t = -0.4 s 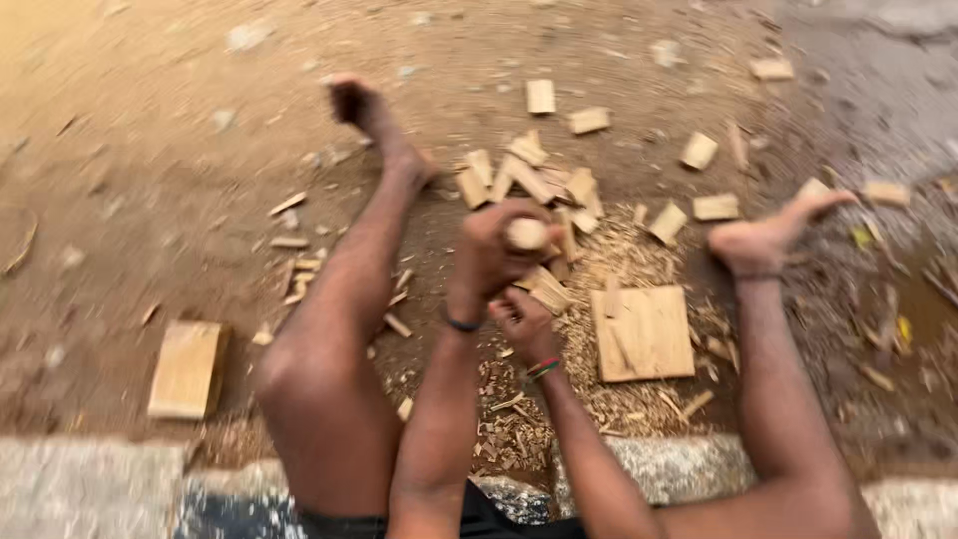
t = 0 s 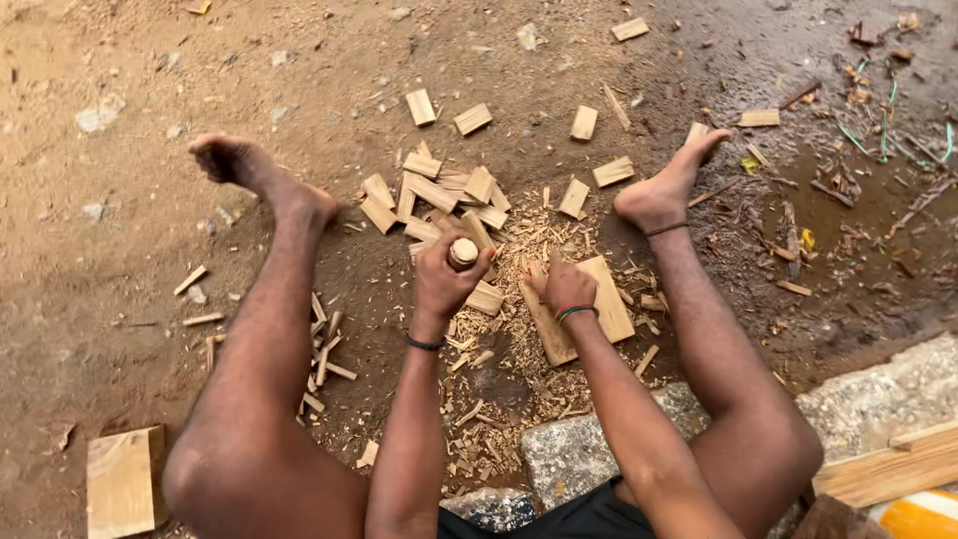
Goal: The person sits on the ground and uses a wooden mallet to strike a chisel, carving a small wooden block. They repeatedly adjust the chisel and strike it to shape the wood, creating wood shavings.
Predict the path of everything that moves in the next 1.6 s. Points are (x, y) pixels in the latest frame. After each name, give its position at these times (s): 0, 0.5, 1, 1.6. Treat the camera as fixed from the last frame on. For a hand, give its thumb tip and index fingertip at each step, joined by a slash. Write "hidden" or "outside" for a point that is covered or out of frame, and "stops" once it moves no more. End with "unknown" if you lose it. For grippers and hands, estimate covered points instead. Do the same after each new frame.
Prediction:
wooden-handled chisel: (463, 255) (509, 270) (535, 286) (507, 260)
small wooden block: (539, 279) (553, 295) (604, 320) (549, 348)
left hand: (488, 247)/(473, 244) (536, 279)/(528, 260) (562, 295)/(555, 286) (531, 266)/(519, 240)
right hand: (527, 275)/(554, 267) (559, 292)/(553, 301) (602, 303)/(585, 301) (542, 331)/(540, 340)

